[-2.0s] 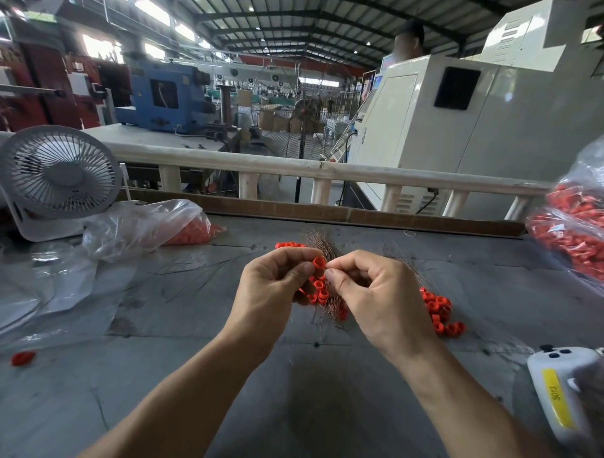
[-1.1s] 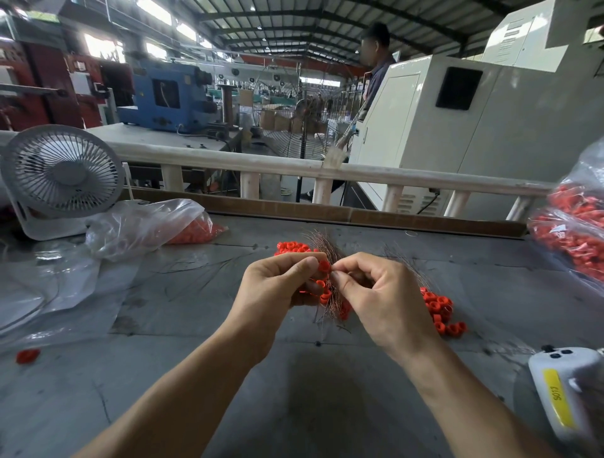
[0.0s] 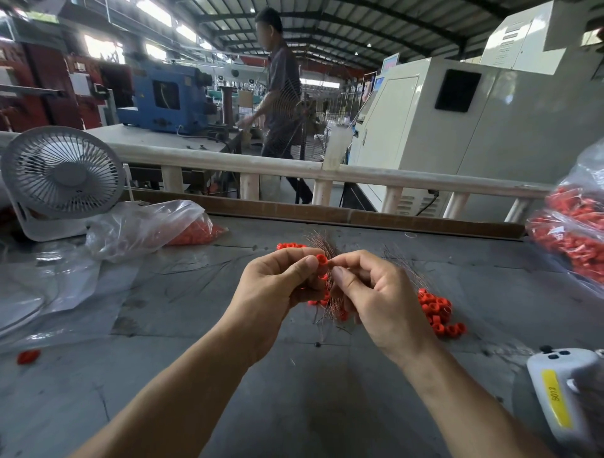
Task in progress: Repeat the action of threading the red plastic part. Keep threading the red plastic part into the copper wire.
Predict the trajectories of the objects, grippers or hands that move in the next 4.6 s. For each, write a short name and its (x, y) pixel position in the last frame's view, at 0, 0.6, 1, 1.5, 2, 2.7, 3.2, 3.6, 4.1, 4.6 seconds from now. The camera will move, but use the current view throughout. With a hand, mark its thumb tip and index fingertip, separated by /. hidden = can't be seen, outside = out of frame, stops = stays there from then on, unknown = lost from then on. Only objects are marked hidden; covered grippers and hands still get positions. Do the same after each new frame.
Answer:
red plastic cap: (321, 260) (325, 264) (318, 259) (307, 254) (308, 255) (309, 256) (316, 263) (320, 262) (324, 264) (326, 266)
thin copper wire: (329, 265) (324, 274) (321, 279) hidden hidden hidden (321, 278) hidden hidden hidden
left hand: (312, 264)/(321, 258) (317, 265)/(326, 262) (309, 262)/(317, 261) (299, 256)/(305, 259) (299, 255)/(305, 258) (301, 256)/(307, 260) (308, 260)/(315, 263) (311, 261)/(317, 262) (315, 263)/(322, 263) (316, 266)/(322, 262)
right hand: (334, 269)/(326, 269) (330, 267)/(331, 276) (328, 280)/(315, 271) (367, 295)/(364, 298) (353, 291)/(354, 293) (361, 290)/(359, 291) (332, 271)/(328, 258) (331, 270)/(330, 257) (330, 269)/(334, 264) (332, 269)/(331, 264)

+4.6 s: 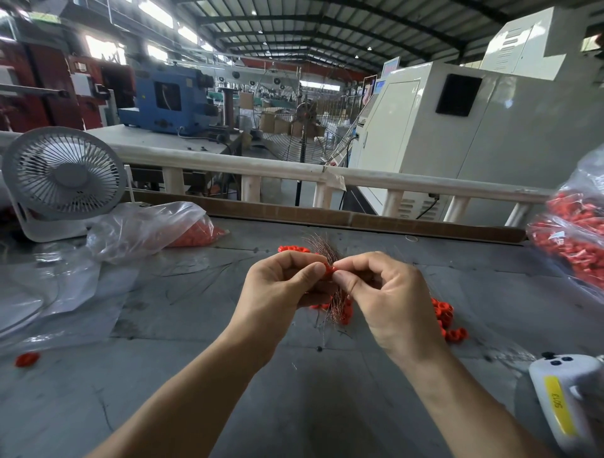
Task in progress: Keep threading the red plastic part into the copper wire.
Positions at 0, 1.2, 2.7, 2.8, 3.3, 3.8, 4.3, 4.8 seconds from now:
left hand: (318, 269)/(325, 266) (325, 267)/(328, 275) (326, 271)/(336, 276) (321, 274)/(329, 279) (321, 278)/(329, 284) (318, 272)/(327, 272) (312, 263)/(319, 267) (316, 272)/(318, 276)
right hand: (334, 273)/(334, 268) (329, 275)/(332, 271) (334, 270)/(336, 261) (327, 275)/(330, 267) (330, 277)/(334, 280) (331, 271)/(329, 260) (322, 278)/(321, 262) (319, 282)/(314, 270)

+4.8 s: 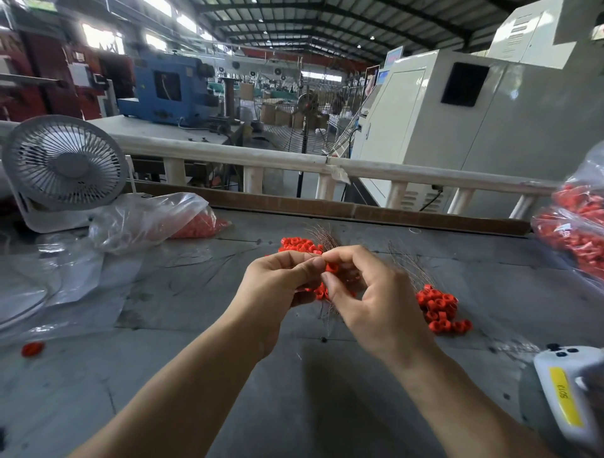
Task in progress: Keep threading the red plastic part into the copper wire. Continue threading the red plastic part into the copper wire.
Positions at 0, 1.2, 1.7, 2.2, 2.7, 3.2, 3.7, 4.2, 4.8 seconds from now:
thin copper wire: hidden hidden hidden hidden hidden hidden (325, 262) (324, 258) (348, 248)
left hand: (321, 263)/(323, 267) (307, 277)/(311, 286) (307, 279)/(310, 290) (305, 286)/(311, 290) (322, 286)/(326, 257) (311, 289)/(318, 266) (334, 275)/(331, 275) (312, 247)/(313, 250) (305, 275)/(297, 270)
right hand: (324, 273)/(319, 261) (429, 286)/(428, 285) (391, 283)/(404, 287) (378, 274)/(382, 262) (349, 277)/(345, 266) (349, 273)/(346, 274) (330, 265)/(329, 263) (330, 263)/(328, 265) (355, 250)/(348, 251)

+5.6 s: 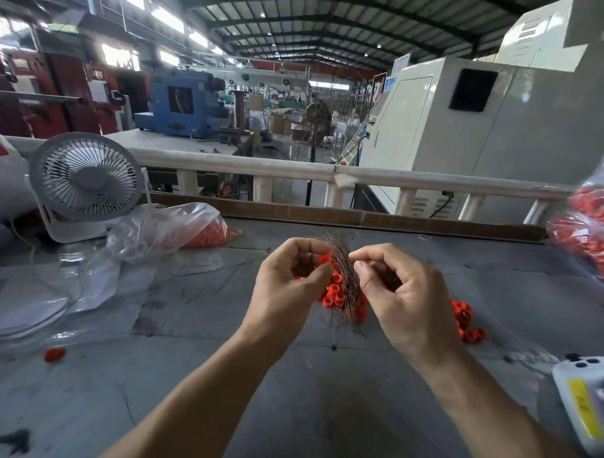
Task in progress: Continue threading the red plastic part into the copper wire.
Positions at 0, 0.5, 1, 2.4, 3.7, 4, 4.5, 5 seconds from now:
red plastic cap: (325, 259) (337, 260) (337, 260) (345, 250) (311, 230) (324, 245) (344, 254) (346, 256)
small red plastic plug: hidden hidden hidden hidden (370, 289) (372, 253) (352, 253) (349, 257)
left hand: (329, 269)/(331, 255) (341, 272)/(340, 253) (340, 273)/(341, 255) (337, 256)/(348, 249) (309, 234)/(314, 229) (321, 247)/(325, 243) (343, 260)/(345, 249) (345, 261)/(346, 251)
right hand: (357, 263)/(351, 261) (356, 265)/(348, 261) (352, 268)/(346, 265) (361, 262)/(347, 248) (367, 290)/(371, 289) (373, 258)/(369, 251) (352, 260)/(354, 252) (353, 264)/(347, 252)

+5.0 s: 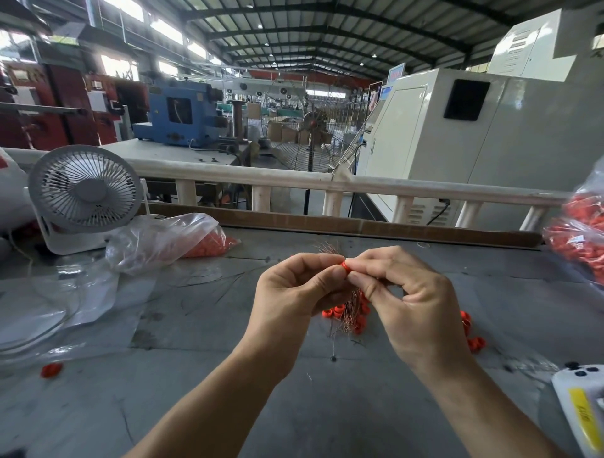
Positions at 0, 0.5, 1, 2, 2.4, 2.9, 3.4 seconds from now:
red plastic cap: (344, 267) (347, 272) (347, 272) (345, 268) (348, 274) (338, 288) (368, 278)
left hand: (344, 273)/(345, 262) (346, 275)/(349, 269) (344, 274)/(350, 280) (335, 268)/(343, 269) (330, 261)/(337, 276) (325, 278)/(326, 290) (321, 274)/(327, 284)
right hand: (352, 275)/(346, 263) (347, 280)/(348, 269) (348, 278)/(350, 267) (349, 269)/(348, 258) (340, 277)/(346, 265) (332, 292)/(327, 282) (366, 282)/(365, 277)

